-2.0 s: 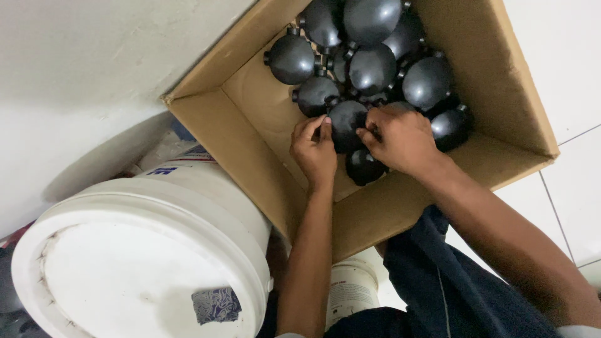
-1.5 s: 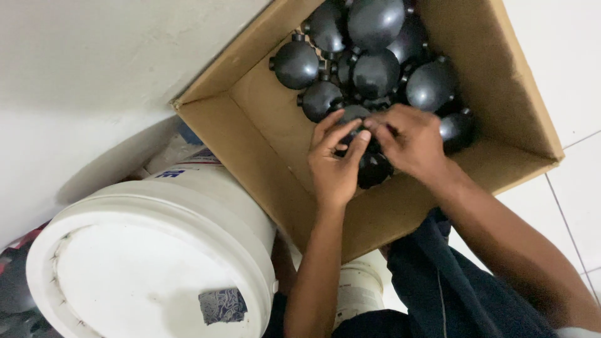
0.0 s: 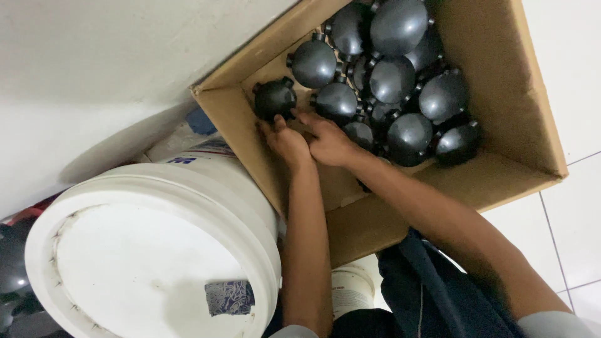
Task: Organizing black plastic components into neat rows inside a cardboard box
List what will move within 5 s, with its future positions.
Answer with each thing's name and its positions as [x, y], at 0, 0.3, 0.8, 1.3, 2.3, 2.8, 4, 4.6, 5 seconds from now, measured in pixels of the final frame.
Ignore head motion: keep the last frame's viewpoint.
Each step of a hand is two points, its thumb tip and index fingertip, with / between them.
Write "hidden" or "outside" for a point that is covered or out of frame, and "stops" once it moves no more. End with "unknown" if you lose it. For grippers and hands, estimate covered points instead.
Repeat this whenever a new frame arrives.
black plastic bulb component: [398, 25] [398, 25] [400, 22] [396, 33] [302, 127] stops
black plastic bulb component: [392, 79] [392, 79] [392, 79] [392, 79] [392, 79] [379, 77] [329, 145] [318, 167] [318, 161]
left hand: [271, 113]/[260, 116] [282, 111]/[283, 111] [280, 123]/[282, 109] [297, 139]/[284, 130] [291, 141]/[288, 140] [300, 147]/[293, 139] [318, 170]/[318, 160] [314, 164]/[302, 165] [324, 167]/[305, 171]
right hand: [306, 137]/[292, 112] [302, 126]/[289, 113] [397, 50]/[432, 9] [380, 60]/outside [315, 134]/[307, 126] [356, 112]/[364, 64] [323, 168]/[328, 115] [342, 178]/[326, 151] [330, 182]/[328, 152]

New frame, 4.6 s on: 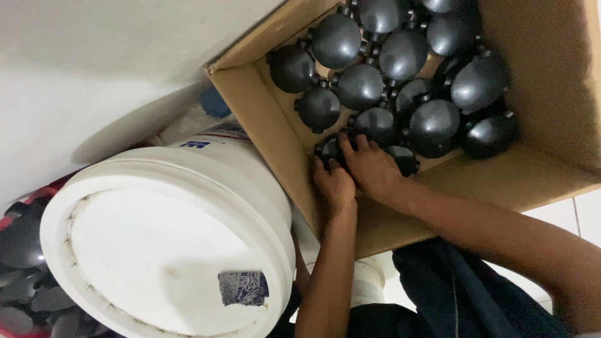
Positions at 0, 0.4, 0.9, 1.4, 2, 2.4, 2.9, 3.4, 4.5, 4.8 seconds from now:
black plastic bulb component: [435, 125] [435, 125] [431, 131] [424, 140] [355, 185] [353, 177] [354, 179] [359, 177] stops
black plastic bulb component: [479, 83] [479, 83] [479, 83] [479, 83] [479, 83] [479, 83] [479, 83] [479, 83] [487, 80] [470, 49]
left hand: [331, 150]/[317, 150] [343, 154]/[322, 157] [337, 171]/[327, 162] [336, 172]/[331, 170] [344, 182]/[327, 173] [350, 192]/[325, 164] [355, 189]/[327, 171] [359, 195]/[350, 190] [356, 167]/[325, 152] [392, 129]/[357, 112]
right hand: [360, 165]/[345, 136] [347, 169]/[346, 138] [426, 126]/[432, 84] [433, 147]/[424, 118] [376, 188]/[376, 180] [388, 180]/[368, 162] [389, 176]/[375, 163] [393, 177]/[374, 163] [457, 115]/[484, 55] [444, 82]/[475, 12]

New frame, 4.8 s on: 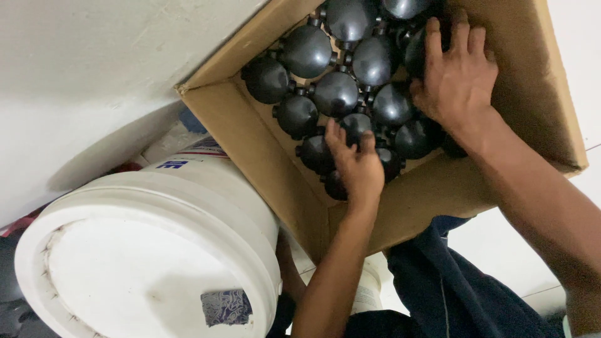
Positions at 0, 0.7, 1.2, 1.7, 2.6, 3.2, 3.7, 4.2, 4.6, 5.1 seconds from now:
black plastic bulb component: [297, 115] [297, 115] hidden hidden hidden hidden hidden [289, 116] [293, 115] [281, 125]
black plastic bulb component: [434, 54] [342, 78] [262, 80] [257, 84] [260, 81] [279, 126] [287, 132] [337, 133] [369, 56] [386, 61]
left hand: [367, 136]/[332, 120] [315, 123]/[299, 106] [274, 116]/[265, 101] [272, 117]/[255, 107] [268, 107]/[259, 105] [282, 143]/[265, 139] [287, 141]/[276, 150] [329, 162]/[299, 140] [363, 87]/[336, 76] [381, 90]/[352, 75]
right hand: [413, 87]/[435, 19] [340, 115]/[345, 69] [281, 109]/[263, 74] [275, 105]/[260, 83] [288, 107]/[273, 58] [304, 88]/[282, 74] [277, 84]/[271, 76] [355, 93]/[354, 89] [322, 109]/[306, 95] [299, 137]/[289, 126]

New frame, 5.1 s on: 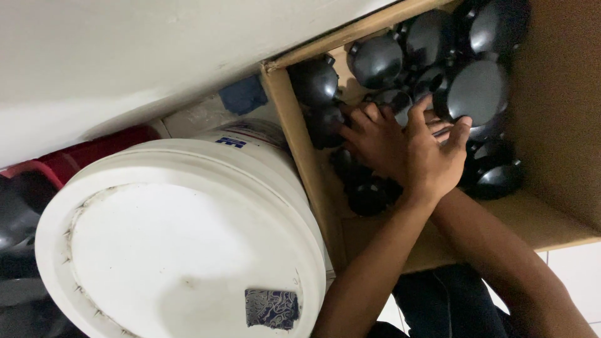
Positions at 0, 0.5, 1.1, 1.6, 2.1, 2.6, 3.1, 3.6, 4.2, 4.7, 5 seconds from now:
black plastic bulb component: [368, 197] [368, 197] [368, 197] [354, 201] stops
black plastic bulb component: [477, 92] [506, 116] [504, 138] [525, 159] [542, 166] [551, 170] [554, 172] [551, 182] [573, 180] [564, 182] [567, 179]
black plastic bulb component: [377, 61] [377, 61] [377, 61] [377, 61] [377, 61] [377, 61] [377, 61] [377, 61] [377, 61] [370, 62] [363, 65]
black plastic bulb component: [391, 106] [391, 106] [391, 106] [391, 106] [391, 106] [391, 106] [391, 106] [391, 106] [389, 110] [380, 110] [377, 111]
black plastic bulb component: hidden hidden hidden [396, 154] [394, 151] [386, 152] stops
black plastic bulb component: [406, 190] [406, 190] [406, 190] [406, 190] [406, 190] [406, 190] [404, 187] [391, 189] stops
left hand: [470, 119]/[433, 96] [488, 145]/[456, 110] [488, 164]/[459, 131] [505, 183]/[479, 145] [519, 193]/[490, 151] [525, 198]/[498, 155] [527, 201]/[501, 158] [525, 206]/[498, 164] [541, 212]/[512, 163] stops
right hand: [347, 142]/[342, 130] [377, 166]/[357, 161] [370, 171]/[351, 159] [375, 199]/[365, 199] [404, 177]/[386, 161] [407, 163]/[396, 151] [411, 176]/[403, 153] [411, 195]/[399, 191] [392, 139]/[401, 109] [379, 130]/[386, 105] [378, 131]/[381, 104]

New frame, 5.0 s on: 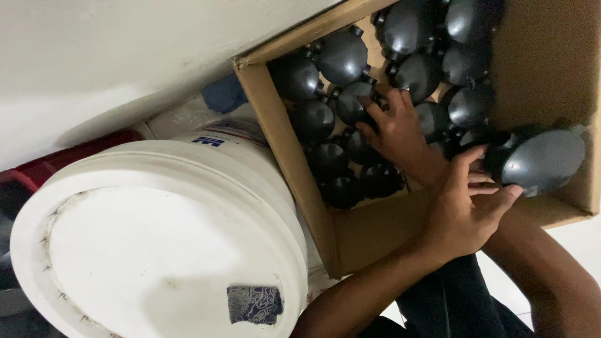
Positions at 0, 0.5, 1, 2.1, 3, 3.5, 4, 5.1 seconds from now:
black plastic bulb component: [543, 161] [542, 159] [551, 167] [560, 152] [556, 150] [557, 157] [557, 153] [544, 142]
black plastic bulb component: [408, 26] [408, 26] [408, 26] [396, 32] stops
black plastic bulb component: [417, 76] [417, 76] [417, 76] hidden [409, 77] [408, 81] [404, 78] hidden
left hand: [515, 194]/[487, 149] [513, 192]/[485, 147] [521, 197]/[493, 155] [526, 193]/[488, 144] [522, 188]/[485, 142] [523, 193]/[485, 145] [523, 191]/[485, 145] [511, 180]/[473, 138]
right hand: [362, 123]/[362, 96] [399, 154]/[396, 140] [394, 129]/[403, 113] [374, 59]/[408, 30] [404, 64]/[417, 42] [396, 100]/[414, 65] [397, 95]/[384, 72] [372, 58]/[366, 39]

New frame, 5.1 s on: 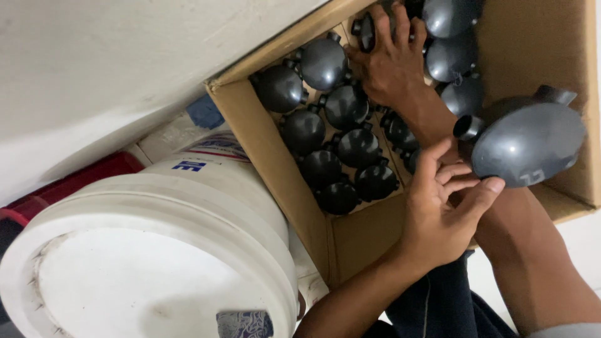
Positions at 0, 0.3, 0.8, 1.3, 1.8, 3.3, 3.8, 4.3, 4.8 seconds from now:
black plastic bulb component: [528, 145] [532, 154] [521, 152] [538, 168] [550, 172] [584, 209] outside [599, 222] [352, 128]
left hand: [495, 187]/[458, 142] [495, 194]/[457, 146] [489, 195]/[453, 148] [507, 208]/[468, 157] [515, 212]/[474, 161] [550, 243]/[509, 185] [580, 267]/[543, 200] [561, 253]/[526, 192] [357, 152]/[335, 143]
right hand: [354, 62]/[345, 44] [379, 67]/[387, 29] [355, 70]/[374, 29] [378, 66]/[393, 33] [390, 114]/[403, 81] [403, 159]/[418, 114] [424, 172]/[437, 142] [419, 173]/[425, 149] [468, 169]/[486, 127]

